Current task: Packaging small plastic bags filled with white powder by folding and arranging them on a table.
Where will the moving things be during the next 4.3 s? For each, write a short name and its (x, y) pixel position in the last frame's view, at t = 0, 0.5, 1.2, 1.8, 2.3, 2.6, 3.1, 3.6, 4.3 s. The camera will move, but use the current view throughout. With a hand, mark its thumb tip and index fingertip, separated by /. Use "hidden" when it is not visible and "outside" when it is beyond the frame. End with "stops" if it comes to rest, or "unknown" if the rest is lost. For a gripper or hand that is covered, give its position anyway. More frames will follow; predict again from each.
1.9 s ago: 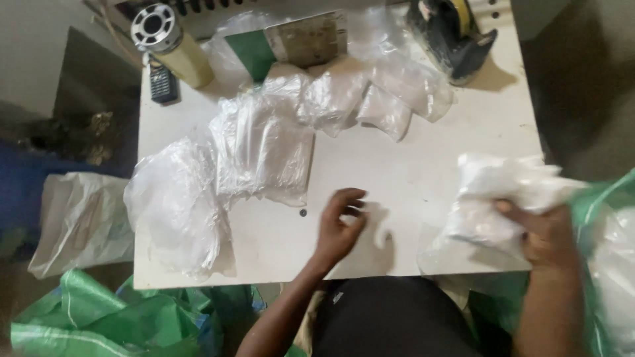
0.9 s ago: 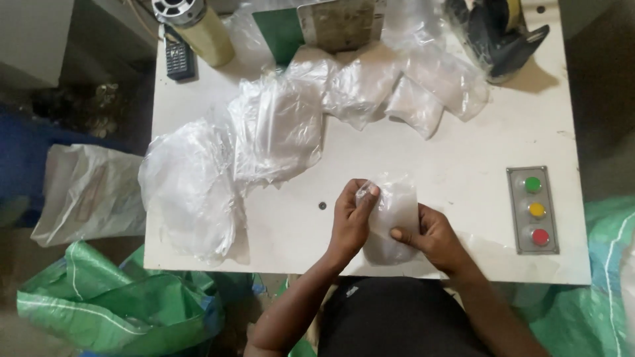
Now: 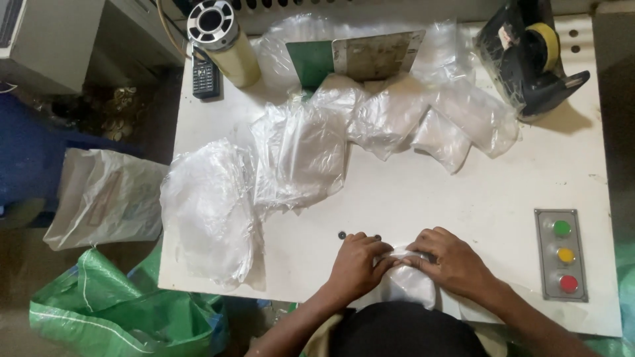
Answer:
small white plastic packet: (409, 278) (399, 260) (372, 207) (408, 233) (468, 212) stops
small white plastic packet: (314, 149) (314, 149) (314, 149) (314, 149) (314, 149) (316, 149) (383, 249) (392, 273) (392, 262)
left hand: (399, 260)/(390, 254) (382, 250)/(376, 254) (378, 222)/(375, 218) (403, 232)/(401, 232) (289, 171)/(298, 171) (305, 171)/(301, 147) (369, 222)/(378, 211) (357, 263)/(365, 236) (378, 251)/(373, 235)
right hand: (405, 261)/(406, 254) (469, 191)/(462, 192) (535, 136)/(538, 138) (407, 242)/(412, 206) (489, 215)/(497, 203) (432, 225)/(432, 217) (399, 238)/(390, 227) (411, 266)/(399, 243) (412, 243)/(414, 231)

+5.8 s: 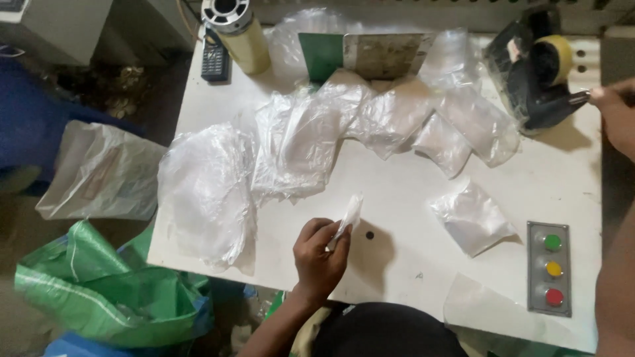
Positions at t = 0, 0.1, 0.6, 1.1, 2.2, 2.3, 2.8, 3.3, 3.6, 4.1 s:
small white plastic packet: (346, 218) (353, 219) (392, 224) (463, 218) (480, 208) stops
small white plastic packet: (310, 137) (310, 137) (310, 137) (310, 137) (391, 262) (386, 270) (383, 279) (371, 269) (347, 237) (372, 219)
left hand: (346, 228)/(343, 227) (354, 227)/(352, 222) (394, 232)/(394, 227) (317, 188)/(334, 172) (378, 236)/(376, 223) (380, 238)/(378, 234) (378, 254)/(372, 253) (364, 257)/(359, 256) (337, 237)/(334, 234) (379, 234)/(377, 232)
right hand: (586, 91)/(590, 97) (576, 119)/(579, 128) (400, 219)/(408, 228) (475, 230)/(492, 210) (397, 241)/(397, 225) (394, 243)/(393, 237) (386, 252)/(395, 252) (449, 215)/(444, 212) (598, 73)/(576, 89) (549, 145)/(552, 159)

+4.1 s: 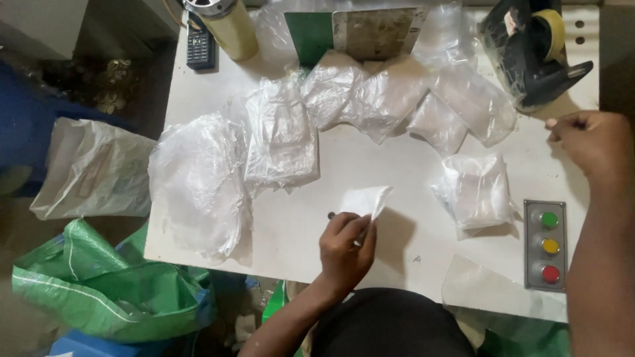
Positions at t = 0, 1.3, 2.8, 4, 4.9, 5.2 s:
small white plastic packet: (364, 206) (462, 199) (465, 194) (465, 194) (465, 194) hidden
small white plastic packet: (284, 115) (289, 141) (375, 267) (344, 207) (448, 208) (484, 184)
left hand: (372, 221)/(370, 219) (273, 147)/(270, 152) (364, 240)/(359, 242) (341, 222)/(338, 222) (334, 207)/(342, 192) (255, 154)/(266, 139)
right hand: (544, 123)/(548, 137) (457, 204)/(465, 189) (375, 241)/(386, 243) (575, 96)/(578, 101) (460, 227)/(467, 212) (475, 225)/(503, 196)

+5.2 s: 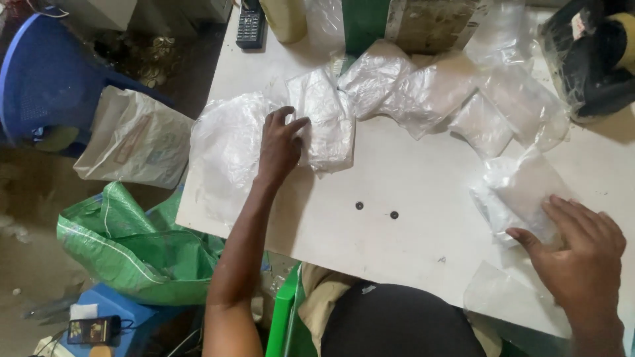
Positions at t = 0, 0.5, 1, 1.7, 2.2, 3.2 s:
small white plastic packet: (317, 104) (408, 218) (403, 256) (397, 267) (378, 243) (403, 209)
left hand: (294, 138)/(307, 124) (375, 186)/(383, 182) (398, 229)/(399, 216) (391, 246)/(382, 240) (367, 237)/(364, 238) (414, 231)/(408, 231)
right hand: (512, 235)/(547, 208) (421, 234)/(434, 196) (414, 236)/(416, 224) (402, 246)/(410, 242) (538, 162)/(532, 151) (571, 169)/(561, 172)

